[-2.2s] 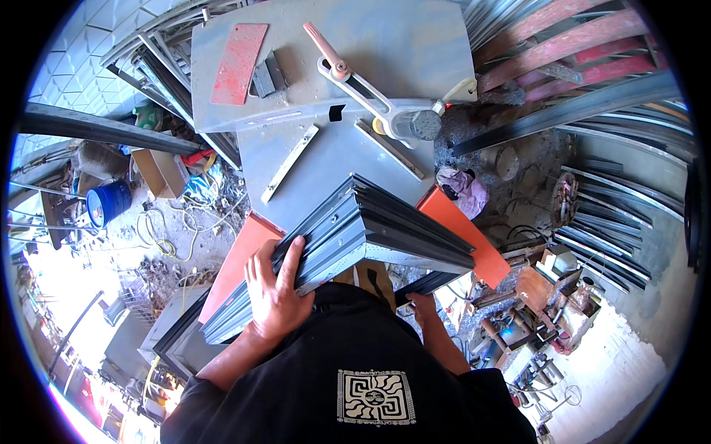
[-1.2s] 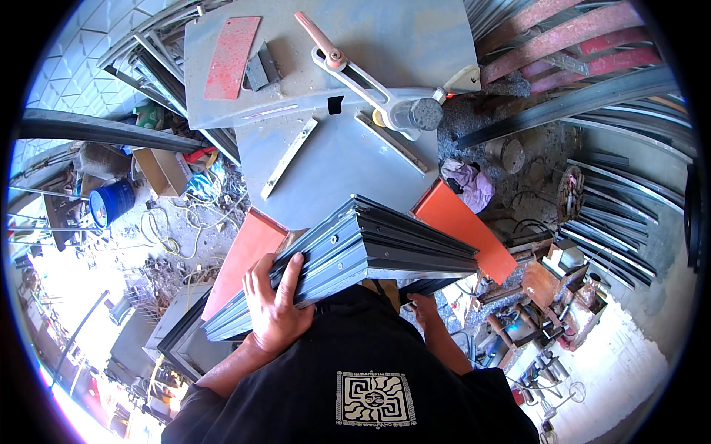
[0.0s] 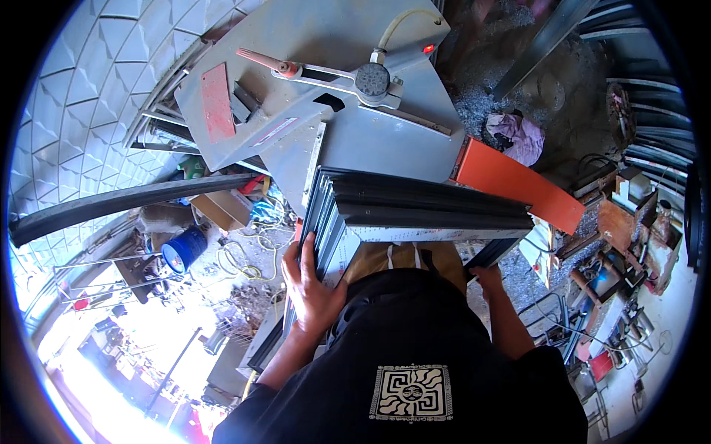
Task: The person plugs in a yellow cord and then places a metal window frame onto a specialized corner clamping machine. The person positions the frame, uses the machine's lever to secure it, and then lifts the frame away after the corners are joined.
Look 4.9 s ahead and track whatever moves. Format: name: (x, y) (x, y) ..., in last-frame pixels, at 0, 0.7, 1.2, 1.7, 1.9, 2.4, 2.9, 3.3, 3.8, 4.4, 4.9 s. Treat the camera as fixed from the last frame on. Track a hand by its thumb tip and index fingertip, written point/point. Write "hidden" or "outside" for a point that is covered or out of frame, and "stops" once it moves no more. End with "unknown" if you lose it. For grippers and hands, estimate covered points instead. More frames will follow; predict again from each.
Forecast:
dark metal window frame: (329, 228) (324, 204) (336, 191) (333, 182) (327, 215) (323, 208) (327, 208) (341, 204) (376, 232) (404, 239) (408, 242)
left hand: (330, 276)/(303, 235) (334, 249)/(307, 203) (336, 232)/(316, 185) (339, 211)/(311, 168) (354, 182)/(315, 135) (360, 176)/(329, 113) (364, 176)/(326, 123) (350, 240)/(299, 192) (346, 273)/(302, 235) (349, 279)/(306, 238) (351, 280)/(308, 242)
right hand: (468, 268)/(475, 259) (470, 269)/(478, 260) (472, 267)/(478, 262) (472, 266)/(481, 259) (473, 265)/(481, 260) (472, 264)/(480, 258) (472, 265)/(479, 259) (477, 264)/(479, 264) (482, 271)/(482, 267) (490, 272)/(487, 273) (488, 270)/(486, 271)

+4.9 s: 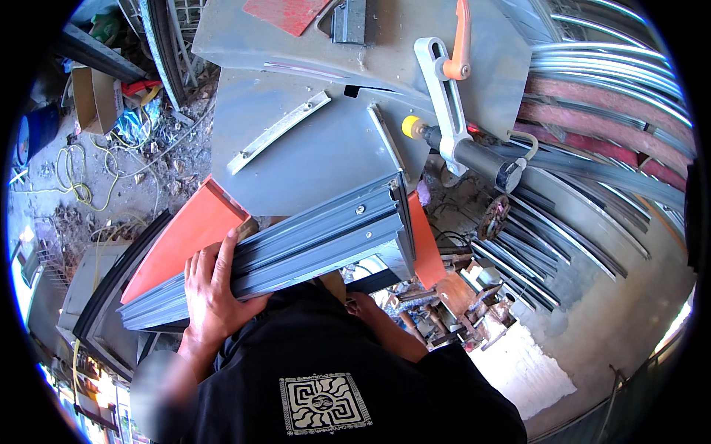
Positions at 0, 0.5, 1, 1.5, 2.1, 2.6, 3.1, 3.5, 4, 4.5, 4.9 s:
dark metal window frame: (298, 249) (294, 236) (270, 184) (183, 249) (191, 240) (209, 223) (237, 230) (268, 210) (331, 205) (368, 215) (382, 198)
left hand: (261, 288)/(231, 227) (257, 278)/(228, 216) (258, 227)/(246, 181) (248, 214)/(226, 182) (247, 354)/(254, 363) (267, 349)/(263, 344) (227, 359)/(223, 357) (199, 340)/(191, 333) (188, 298)/(176, 298) (212, 296)/(195, 296) (219, 280)/(197, 281)
right hand: (345, 293)/(343, 293) (343, 291)/(341, 292) (351, 287)/(357, 293) (273, 187)/(245, 170) (274, 177)/(248, 162) (294, 180)/(273, 172) (338, 232)/(326, 220) (375, 246)/(371, 231) (406, 271)/(410, 257) (417, 275)/(420, 263) (416, 271)/(421, 258)

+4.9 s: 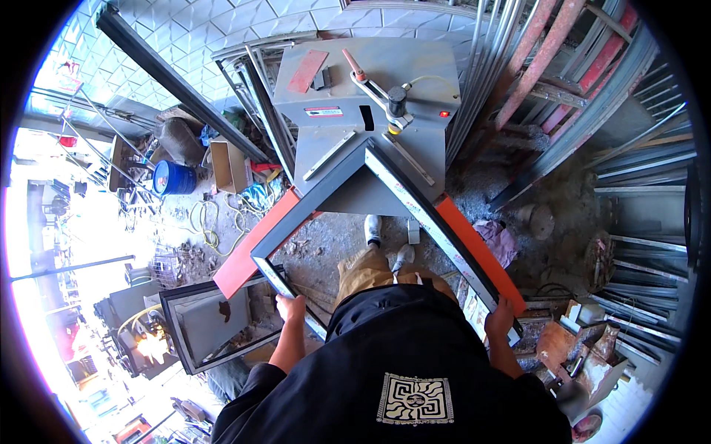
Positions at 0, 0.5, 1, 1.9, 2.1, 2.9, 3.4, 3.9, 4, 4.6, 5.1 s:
dark metal window frame: (442, 228) (440, 218) (427, 201) (428, 201) (427, 201) (426, 198) (427, 202) (434, 212) (437, 211) (429, 199) (433, 205)
swivel clamp arm with orange lever: (380, 97) (380, 97) (380, 97) (380, 97) (380, 97) (380, 97) (380, 97) (380, 97) (382, 99) (363, 104) (361, 109)
left hand: (299, 295)/(282, 294) (303, 290)/(284, 291) (299, 239)/(271, 216) (333, 186)/(327, 159) (330, 188)/(327, 160) (341, 184)/(328, 161) (333, 181)/(326, 161) stops
right hand: (496, 311)/(500, 294) (500, 299)/(503, 284) (434, 221)/(440, 201) (433, 223)/(441, 206) (433, 222)/(440, 205) (436, 223)/(441, 207) (430, 226)/(439, 207) (410, 162)/(429, 132) (401, 128)/(418, 103) (356, 132)/(374, 125) (380, 145)/(398, 130)

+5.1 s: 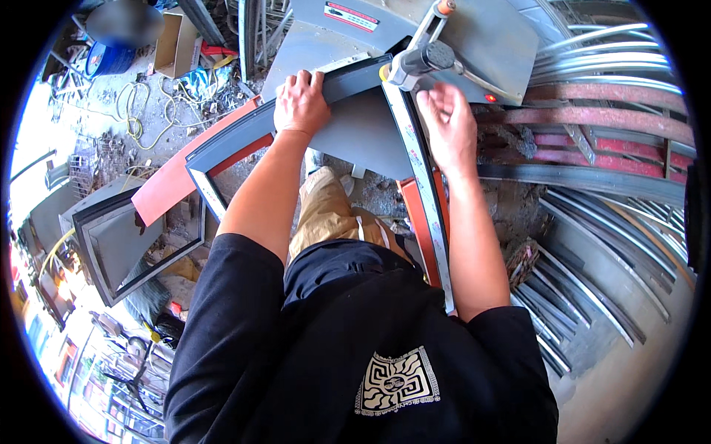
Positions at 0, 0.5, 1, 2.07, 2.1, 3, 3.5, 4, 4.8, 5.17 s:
dark metal window frame: (424, 178) (415, 151) (419, 147) (416, 146) (415, 145) (415, 148) (415, 147) (412, 147) (410, 154) (406, 150)
right hand: (413, 97)/(435, 86) (411, 163)/(432, 138) (415, 159)/(434, 136) (413, 168)/(431, 141) (413, 168)/(431, 141) (412, 167)/(430, 141) (411, 167)/(430, 140) (411, 168)/(430, 141) (404, 167)/(428, 143) (400, 166)/(424, 143)

